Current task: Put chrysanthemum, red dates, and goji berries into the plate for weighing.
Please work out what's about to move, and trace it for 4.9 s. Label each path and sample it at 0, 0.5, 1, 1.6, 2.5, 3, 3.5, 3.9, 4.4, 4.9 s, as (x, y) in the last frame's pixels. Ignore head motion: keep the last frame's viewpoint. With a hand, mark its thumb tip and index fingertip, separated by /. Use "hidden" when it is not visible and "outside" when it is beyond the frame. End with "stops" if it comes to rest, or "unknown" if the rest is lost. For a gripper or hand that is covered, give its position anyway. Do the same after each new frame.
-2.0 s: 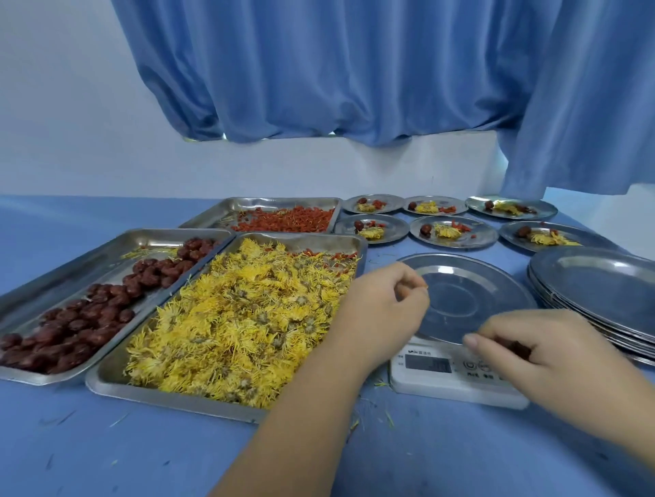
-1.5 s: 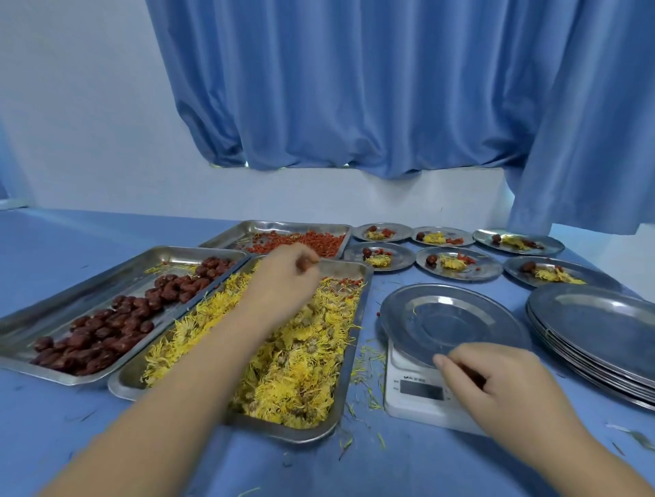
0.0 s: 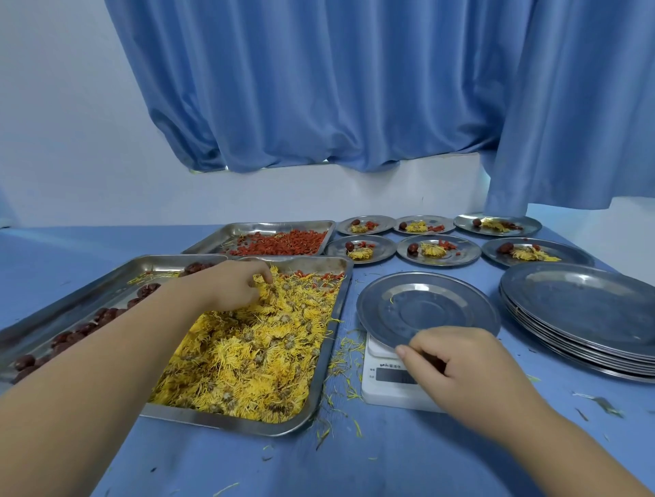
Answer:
bunch of yellow chrysanthemums: hidden hidden (256, 286) (326, 293) (297, 276) (430, 292) (413, 294) (418, 302) (404, 303) (404, 303)
left hand: (257, 290)/(272, 283) (274, 304)/(262, 302) (257, 283)/(246, 295) (323, 274)/(306, 289) (308, 265)/(309, 280) (432, 293)/(426, 289) (406, 287)/(406, 284) (414, 293)/(420, 289) (399, 285)/(384, 309) (236, 257)/(245, 262)
right hand: (400, 349)/(435, 374) (398, 350)/(431, 375) (406, 345)/(443, 372) (436, 323)/(463, 355) (432, 325)/(464, 358) (453, 309)/(482, 343) (446, 315)/(480, 348) (439, 321)/(477, 354) (430, 327)/(464, 360) (319, 311)/(338, 348)

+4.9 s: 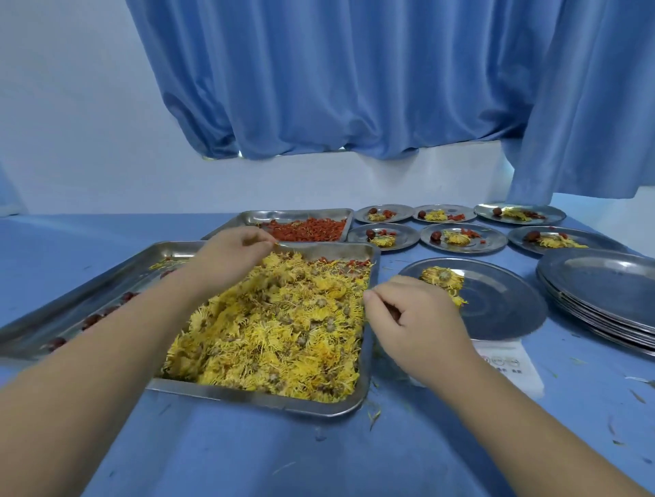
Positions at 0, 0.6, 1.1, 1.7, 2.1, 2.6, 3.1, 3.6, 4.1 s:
dried red date: hidden hidden (204, 260) (388, 260) (420, 275) (429, 283) (438, 290) stops
left hand: (273, 239)/(280, 244) (183, 295)/(202, 282) (210, 264)/(208, 260) (414, 269)/(411, 268) (433, 283)/(440, 273) (373, 256)/(376, 254) (301, 221)/(306, 224) (324, 239)/(337, 241) (317, 238)/(326, 244)
right hand: (369, 291)/(393, 328) (353, 311)/(355, 328) (359, 303)/(370, 333) (524, 242)/(495, 259) (510, 242)/(486, 265) (460, 242)/(441, 263) (424, 207)/(420, 216) (442, 209)/(436, 215) (440, 213)/(436, 222)

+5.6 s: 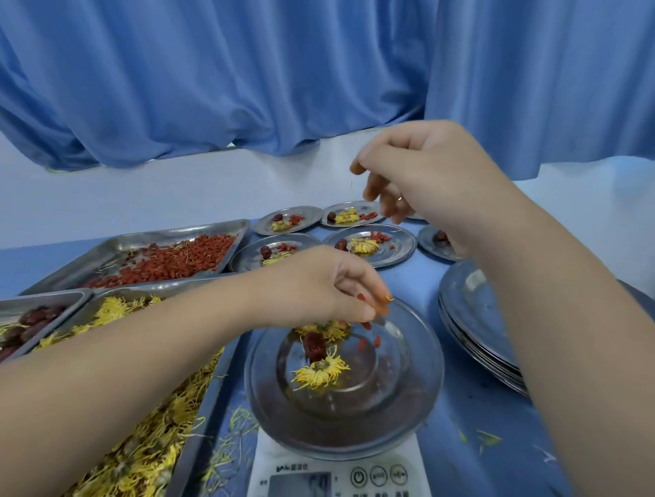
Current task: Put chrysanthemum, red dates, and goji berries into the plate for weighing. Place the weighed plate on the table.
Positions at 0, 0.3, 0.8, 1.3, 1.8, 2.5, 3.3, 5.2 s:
small round steel plate: (344, 371) (344, 371) (344, 371) (344, 371) (344, 371) (344, 371) (334, 320) (253, 217)
pinch of goji berries: (368, 318) (364, 321) (363, 338) (287, 223) stops
left hand: (373, 315)/(390, 301) (393, 324)/(398, 302) (350, 312)/(378, 310) (374, 312)/(378, 296) (364, 328)/(388, 298) (300, 277)/(323, 282) (213, 221)/(234, 217) (125, 235)/(152, 229)
right hand: (365, 158)/(352, 176) (362, 173)/(353, 192) (370, 183)/(366, 205) (364, 167)/(360, 192) (430, 340)/(424, 360) (414, 371)/(432, 379) (415, 323)/(420, 323) (272, 208)/(271, 209)

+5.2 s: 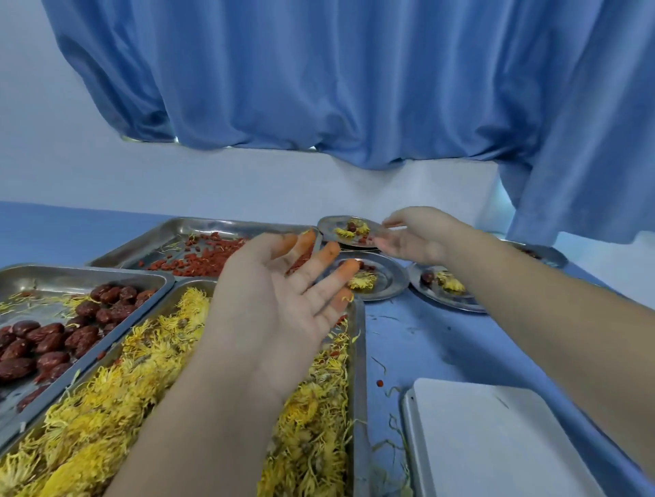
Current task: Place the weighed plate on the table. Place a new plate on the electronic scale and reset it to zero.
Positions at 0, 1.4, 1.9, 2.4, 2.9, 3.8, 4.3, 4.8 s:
small round steel plate: (354, 231) (366, 236) stops
large round steel plate: (640, 323) (640, 323) outside outside (502, 404) (539, 445) stops
left hand: (288, 237)/(324, 238) (439, 352)/(471, 358) (407, 365)/(440, 375) (406, 368)/(443, 379) (348, 357)/(368, 348) (360, 360)/(378, 354) (365, 360)/(381, 351) (379, 365)/(394, 357)
right hand: (382, 227)/(382, 228) outside outside outside outside outside outside outside

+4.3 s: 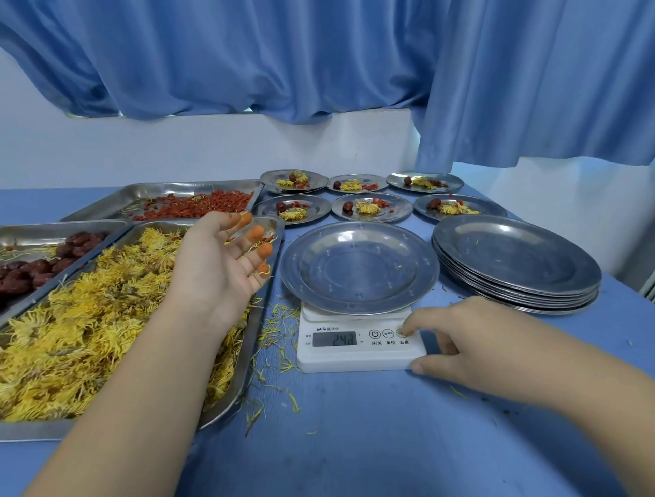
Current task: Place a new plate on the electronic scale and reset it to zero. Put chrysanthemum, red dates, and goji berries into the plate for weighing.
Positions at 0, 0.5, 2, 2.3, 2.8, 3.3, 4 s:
pale yellow chrysanthemum: hidden hidden hidden hidden (167, 227) (261, 232) (344, 261)
left hand: (241, 218)/(254, 215) (247, 217)/(260, 216) (185, 224)/(191, 225) (181, 257)/(196, 240) (169, 225)/(176, 214) (266, 212)/(278, 201) (350, 221)/(358, 230)
right hand: (402, 366)/(394, 325) (391, 368)/(406, 338) (395, 325)/(388, 342) (394, 332)/(389, 352) (399, 324)/(389, 344) (418, 312)/(410, 330) (414, 313)/(405, 330)

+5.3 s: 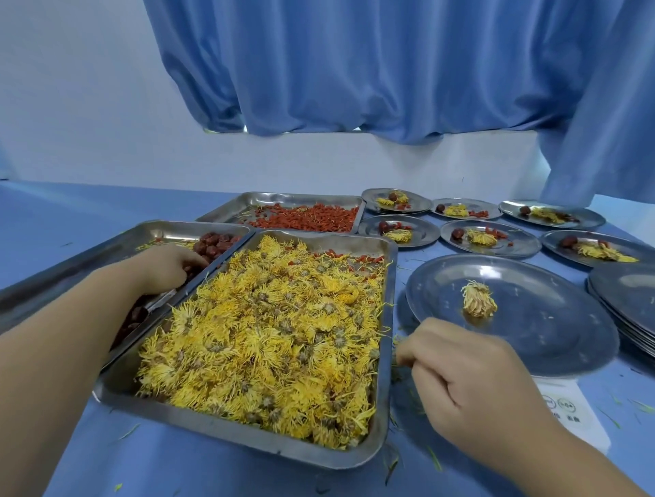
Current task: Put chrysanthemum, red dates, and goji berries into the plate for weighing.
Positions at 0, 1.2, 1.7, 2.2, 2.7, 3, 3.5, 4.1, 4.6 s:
dried red date: hidden (355, 245) (487, 332) stops
left hand: (172, 274)/(208, 265) (351, 244)/(364, 234) (458, 287)/(483, 277) (335, 201)/(340, 207) (317, 217)/(320, 220) (318, 229)/(325, 233) (329, 233)/(334, 239) (324, 223)/(334, 220) (325, 235)/(335, 239)
right hand: (424, 351)/(407, 372) (572, 298)/(560, 280) (564, 287)/(566, 274) (488, 205)/(478, 207) (470, 223)/(463, 231) (465, 222)/(458, 228) (469, 220)/(463, 227) (479, 214)/(470, 223) (480, 218)/(470, 225)

